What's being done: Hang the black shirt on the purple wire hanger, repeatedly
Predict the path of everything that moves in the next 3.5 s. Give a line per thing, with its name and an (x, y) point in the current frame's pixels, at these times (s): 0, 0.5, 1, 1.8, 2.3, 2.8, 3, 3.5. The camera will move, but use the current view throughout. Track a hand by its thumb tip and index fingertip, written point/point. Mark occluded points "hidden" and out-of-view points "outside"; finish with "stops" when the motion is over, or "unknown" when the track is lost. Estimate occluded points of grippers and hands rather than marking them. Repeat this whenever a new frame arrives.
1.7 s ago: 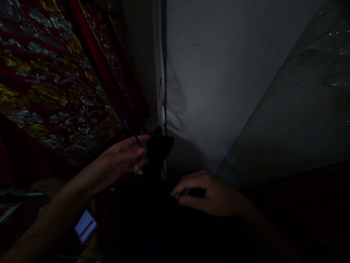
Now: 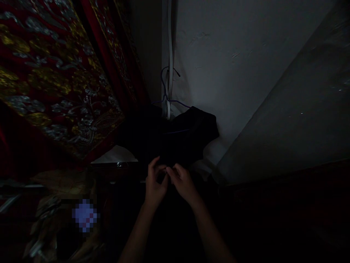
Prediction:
black shirt: (170, 179) (169, 178) (167, 181) (155, 180) (156, 179) (167, 198) (170, 206) (178, 202)
left hand: (167, 172)/(159, 157) (172, 175)/(166, 164) (167, 133)/(167, 120) (102, 123)/(104, 130) (113, 131)/(118, 135) (145, 152)/(149, 156) (156, 155)/(156, 158) (168, 175)/(169, 169)
right hand: (166, 168)/(170, 176) (173, 146)/(174, 154) (176, 116)/(174, 126) (176, 156)/(174, 165) (169, 164)/(167, 175) (171, 164)/(169, 173) (168, 166)/(165, 164) (178, 154)/(183, 159)

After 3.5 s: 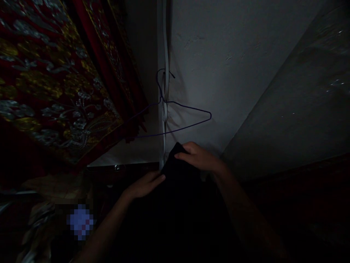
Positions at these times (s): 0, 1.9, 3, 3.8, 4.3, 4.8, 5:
black shirt: (175, 205) (169, 178) (166, 198) (157, 167) (162, 178) (158, 180) (155, 182)
purple wire hanger: (163, 110) (162, 105) (151, 142) (168, 92) (168, 109) stops
left hand: (165, 177)/(167, 171) (141, 113)/(135, 111) (174, 130)/(174, 132) unknown
right hand: (175, 155)/(180, 161) (223, 108)/(204, 117) unknown

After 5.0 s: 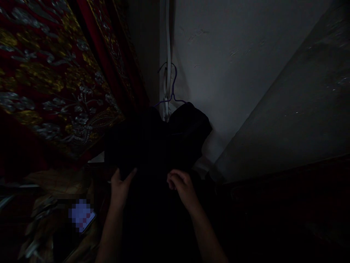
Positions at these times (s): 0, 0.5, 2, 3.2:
black shirt: (156, 179) (167, 179) (163, 185) (162, 205)
left hand: (136, 169)/(129, 166) (166, 175)/(166, 179) unknown
right hand: (168, 175)/(168, 183) (167, 162)/(167, 172) (173, 162)/(174, 170) (180, 131)/(186, 140)

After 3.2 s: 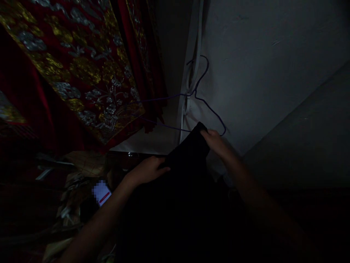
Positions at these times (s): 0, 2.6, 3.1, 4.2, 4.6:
black shirt: (175, 197) (199, 192) (169, 189) (184, 173) (181, 175)
purple wire hanger: (190, 104) (177, 117) (145, 140) (191, 101) (191, 101)
left hand: (170, 167)/(167, 167) (175, 117)/(184, 117) (141, 144)/(134, 153) (177, 168)/(175, 165) (174, 173)/(164, 158)
right hand: (199, 128)/(204, 138) (248, 185)/(223, 168) (200, 149)/(195, 143) (225, 154)/(225, 152) (177, 167)/(177, 177)

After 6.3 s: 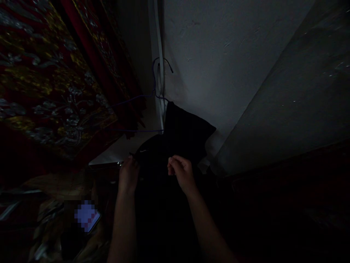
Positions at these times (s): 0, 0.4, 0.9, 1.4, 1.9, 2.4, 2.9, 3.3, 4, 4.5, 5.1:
black shirt: (167, 183) (171, 208) (167, 188) (163, 189) (168, 183) (177, 175) (170, 174) (168, 187) (153, 179) (155, 169) (157, 177)
purple wire hanger: (155, 104) (155, 104) (155, 104) (166, 106) (162, 105) (157, 102) (159, 103) (126, 119) (171, 117) (161, 96) (165, 101)
left hand: (134, 155)/(132, 158) (166, 158)/(168, 157) (147, 170)/(147, 172) (132, 146)/(124, 151) (133, 119)/(137, 116) (128, 110)/(131, 106) (129, 113)/(130, 113) (134, 107)/(136, 117) unknown
right hand: (169, 157)/(168, 167) (165, 170)/(164, 169) (180, 122)/(177, 122) (190, 124)/(195, 132) (201, 119)/(201, 113) (212, 95)/(206, 103) (223, 110)/(205, 111) (205, 121)/(180, 137) (184, 142)/(193, 117) (181, 132)/(190, 99) (163, 155)/(167, 167)

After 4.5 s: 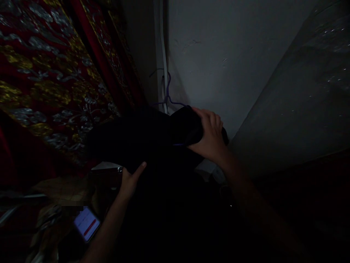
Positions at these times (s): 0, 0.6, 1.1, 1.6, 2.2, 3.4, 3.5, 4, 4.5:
black shirt: (159, 175) (159, 183) (165, 184) (166, 186) (172, 186) (158, 184) (160, 188) (174, 216) (170, 199)
left hand: (145, 162)/(138, 157) (146, 178)/(142, 173) (157, 175)/(153, 169) (164, 177)/(165, 170) (174, 179)/(175, 182) (112, 150)/(114, 154) (122, 158)/(124, 159) (174, 169)/(177, 165) (147, 178)/(148, 181)
right hand: (184, 139)/(193, 109) (166, 161)/(169, 173) (172, 161)/(171, 170) (170, 161)/(169, 172) (175, 144)/(175, 154) (167, 170)/(166, 180) (171, 169)/(170, 180) (169, 177)/(169, 181) (187, 136)/(182, 133)

